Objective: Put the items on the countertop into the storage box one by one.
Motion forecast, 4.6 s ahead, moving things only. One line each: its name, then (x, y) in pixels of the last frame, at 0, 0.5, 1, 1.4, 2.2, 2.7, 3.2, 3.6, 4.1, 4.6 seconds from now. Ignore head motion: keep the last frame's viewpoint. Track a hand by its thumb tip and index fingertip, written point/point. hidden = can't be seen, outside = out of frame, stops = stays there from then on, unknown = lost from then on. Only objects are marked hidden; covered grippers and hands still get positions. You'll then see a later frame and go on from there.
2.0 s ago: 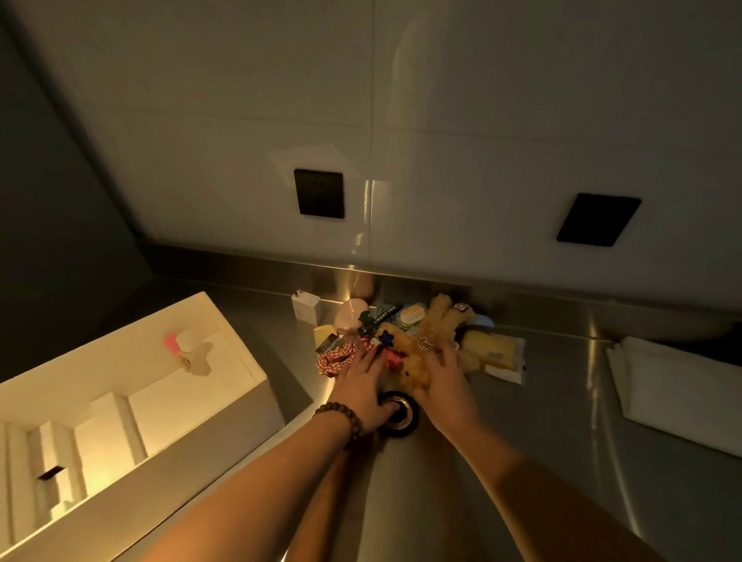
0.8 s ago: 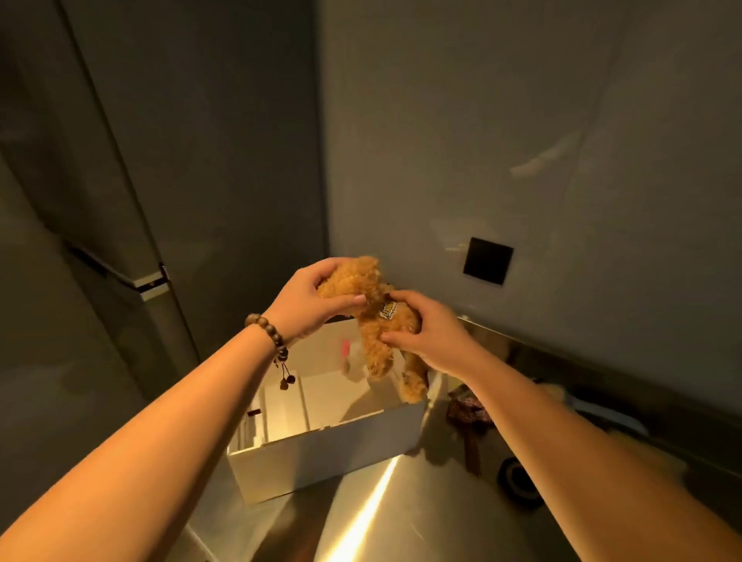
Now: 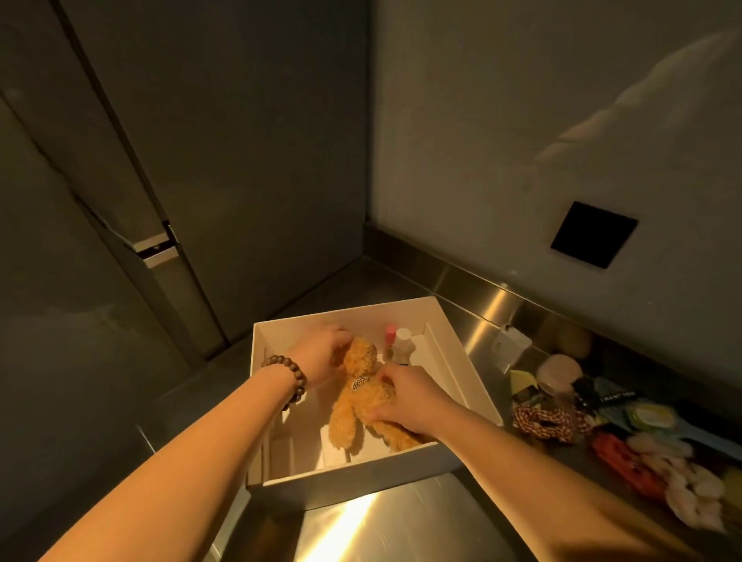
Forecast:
red and white checked scrunchie: (551, 422) (551, 422) (551, 422) (551, 422) (551, 422) (580, 431) (541, 355) (409, 389) (416, 410) (414, 406)
jar with black and gold lid: hidden hidden hidden hidden (607, 521) (597, 511) (585, 421) (497, 365) (487, 360) (464, 352)
left hand: (350, 357)/(358, 345) (343, 394)/(354, 355) (367, 412)/(356, 347) (401, 389)/(377, 336) (580, 492)/(572, 415) (569, 432)/(570, 400) (523, 349)/(521, 334) (394, 372)/(408, 364) (416, 418)/(418, 395) (413, 395)/(410, 386)
right hand: (357, 407)/(366, 375) (379, 408)/(373, 378) (377, 445)/(358, 376) (406, 391)/(399, 360) (595, 539)/(605, 470) (586, 527)/(599, 468) (565, 437)/(575, 395) (478, 382)/(495, 327) (470, 375)/(484, 321) (449, 367)/(460, 314)

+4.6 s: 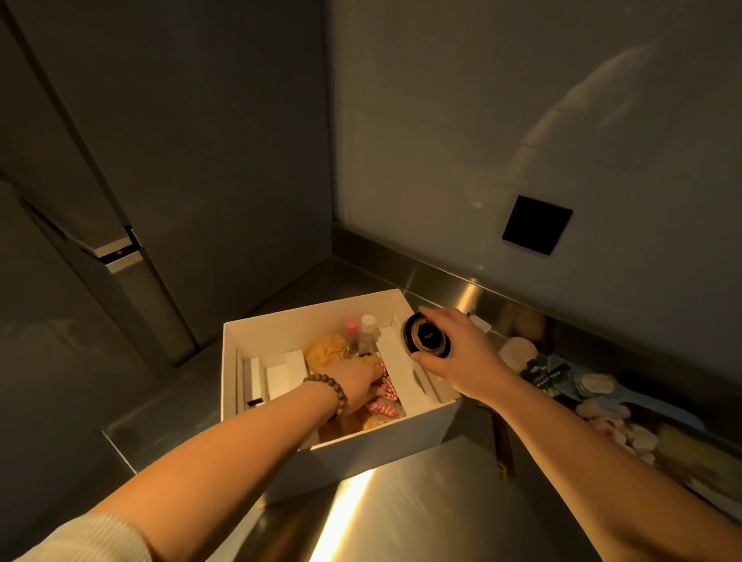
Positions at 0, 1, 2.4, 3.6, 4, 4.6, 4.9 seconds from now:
jar with black and gold lid: (427, 336) (295, 367) hidden (281, 367) stops
keychain with green strap: (547, 377) (547, 377) (547, 377) (554, 377) (556, 337) (368, 312) (265, 376)
small green-labelled container: (597, 384) (597, 384) (597, 384) (589, 385) (583, 357) (437, 312) (362, 338)
left hand: (383, 382)/(381, 375) (263, 378)/(227, 321) (324, 363)/(287, 312) (560, 381)/(552, 362) (556, 328)/(564, 316) (374, 241)/(377, 221) (285, 315)/(290, 298)
right hand: (413, 351)/(421, 302) (289, 387)/(281, 345) (355, 366)/(364, 320) (582, 393)/(588, 361) (571, 366)/(579, 333) (426, 326)/(429, 279) (355, 352)/(352, 305)

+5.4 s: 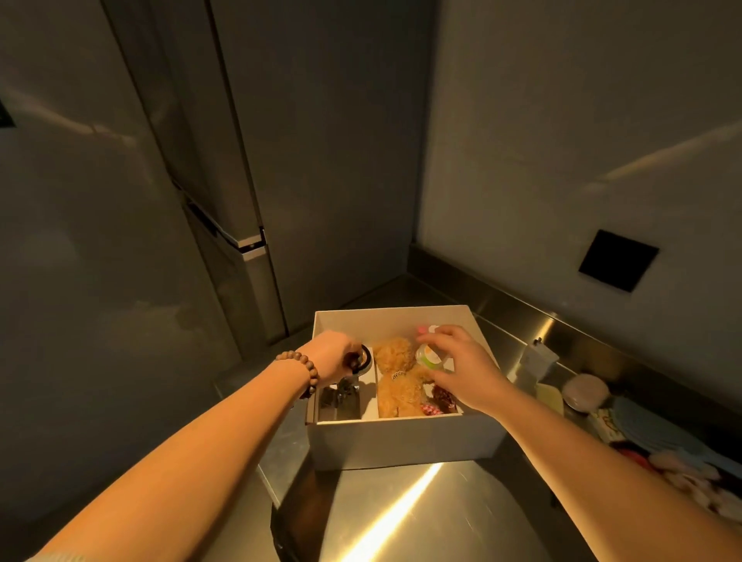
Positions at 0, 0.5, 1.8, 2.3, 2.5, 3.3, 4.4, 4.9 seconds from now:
keychain with green strap: (345, 388) (363, 395) stops
small green-labelled container: (431, 356) (447, 344) hidden hidden hidden (452, 350) stops
bright red packet: (647, 475) (647, 475) (647, 475) (647, 475) (647, 475) (666, 498) (450, 336) (346, 340)
pale pink scrunchies: (693, 480) (693, 480) (693, 480) (693, 480) (693, 480) (715, 500) (516, 352) (419, 375)
left hand: (356, 368)/(360, 356) (443, 349)/(442, 345) (442, 374)/(462, 341) (473, 351)/(474, 332) (530, 353)/(529, 326) (664, 504)/(677, 463) (451, 350)/(435, 333) (347, 353)/(333, 338)
right hand: (424, 368)/(416, 337) (433, 362)/(438, 318) (501, 362)/(507, 338) (514, 376)/(523, 347) (566, 399)/(576, 368) (700, 494)/(726, 464) (501, 344)/(509, 317) (417, 385)/(417, 348)

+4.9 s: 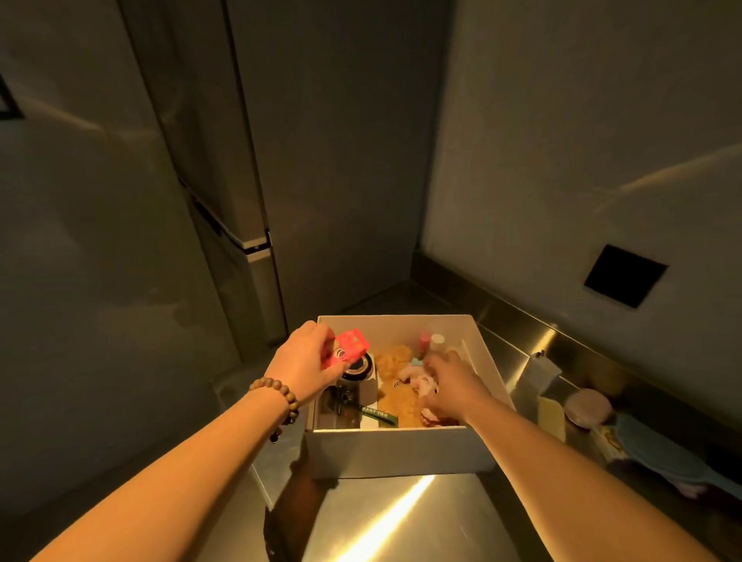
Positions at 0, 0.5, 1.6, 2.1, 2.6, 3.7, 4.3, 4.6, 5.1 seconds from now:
bright red packet: (348, 346) (393, 361) (458, 396) (474, 401) (468, 397) stops
pale pink scrunchies: (421, 385) (426, 391) (440, 396) stops
blue hairbrush: (672, 458) (672, 458) (672, 458) (672, 458) (672, 458) (699, 460) (492, 331) (385, 413) (391, 429)
yellow comb with wooden handle: (552, 421) (552, 421) (552, 421) (552, 421) (552, 421) (589, 428) (401, 284) (313, 305) (321, 313)
left hand: (348, 359)/(335, 344) (390, 368)/(385, 348) (454, 397)/(444, 389) (489, 385)/(473, 354) (634, 465)/(609, 402) (578, 437)/(580, 433) (397, 285)/(391, 285) (307, 306)/(300, 302) (321, 313)/(309, 302)
right hand: (418, 394)/(419, 356) (425, 400)/(416, 375) (538, 424)/(535, 393) (552, 423)/(552, 386) (661, 496)/(673, 454) (714, 494)/(721, 447) (513, 351)/(513, 328) (413, 405)/(404, 388) (376, 378)/(371, 368)

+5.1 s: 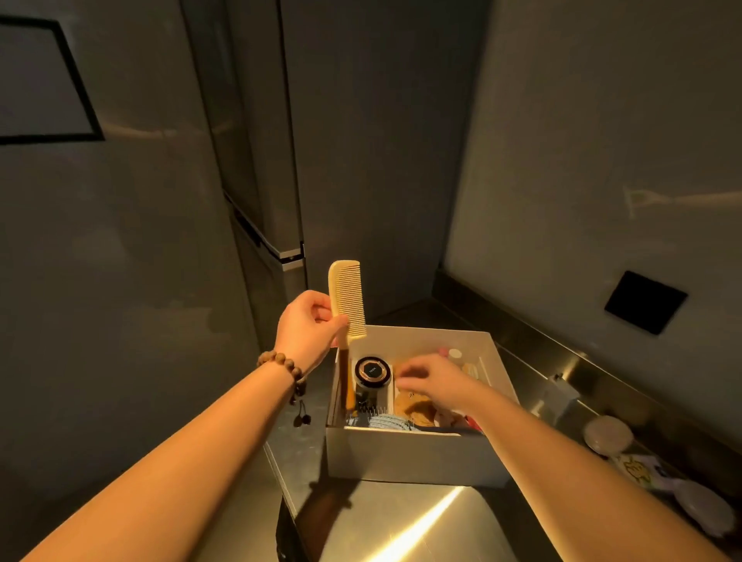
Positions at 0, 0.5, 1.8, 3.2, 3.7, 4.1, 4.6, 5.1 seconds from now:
yellow comb with wooden handle: (347, 319) (400, 348) (389, 413) stops
rounded pink case: (607, 435) (607, 435) (607, 435) (605, 438) (601, 384) (456, 327) (425, 363) hidden
cartoon tissue pack: (640, 470) (640, 470) (640, 470) (639, 485) (644, 429) (486, 360) (441, 396) (435, 388)
round lilac brush: (704, 506) (704, 506) (704, 506) (684, 510) (697, 466) (553, 377) (491, 371) (464, 361)
cosmetic tube with pink cap: hidden hidden outside outside outside (638, 376) (548, 352) (517, 335)
left hand: (347, 317)/(337, 306) (376, 333)/(355, 296) (531, 393)/(525, 358) (651, 505)/(624, 453) (657, 454)/(625, 404) (495, 381)/(471, 341) (442, 416)/(435, 376) (472, 351)/(467, 334)
right hand: (394, 383)/(390, 374) (422, 375)/(415, 363) (562, 422)/(559, 389) (678, 511)/(698, 485) (683, 469)/(710, 438) (543, 391)/(561, 350) (480, 381)/(495, 343) (457, 372)/(466, 333)

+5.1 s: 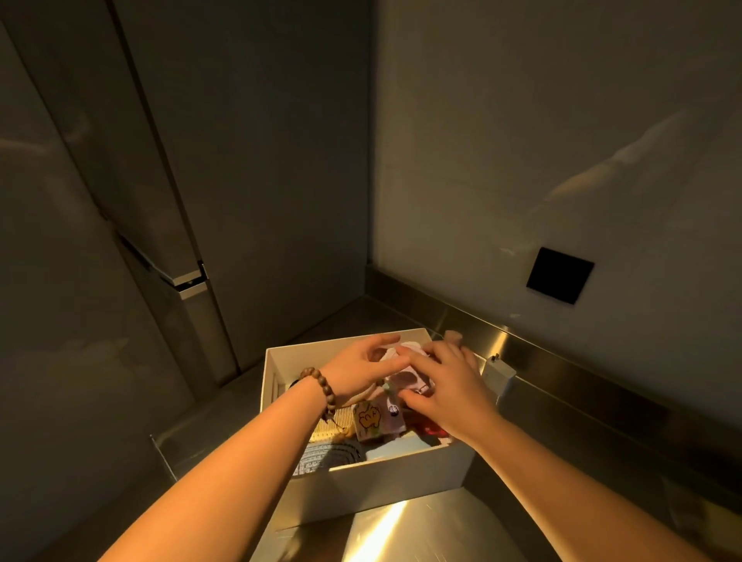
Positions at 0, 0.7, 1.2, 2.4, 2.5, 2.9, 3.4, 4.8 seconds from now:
round lilac brush: (403, 369) (399, 373) hidden (390, 382) stops
cosmetic tube with pink cap: (452, 340) (448, 324) (423, 321) (265, 356) (266, 357) (278, 359) (275, 361) (272, 370)
left hand: (410, 360)/(402, 338) (407, 368)/(393, 352) (418, 363)/(419, 346) (282, 415)/(264, 371) stops
right hand: (397, 383)/(402, 339) (421, 352)/(409, 332) (411, 350)/(388, 333) (270, 364)/(271, 354) (271, 365)/(273, 355) (282, 364)/(287, 350) (280, 369)/(282, 352) (280, 385)/(284, 371)

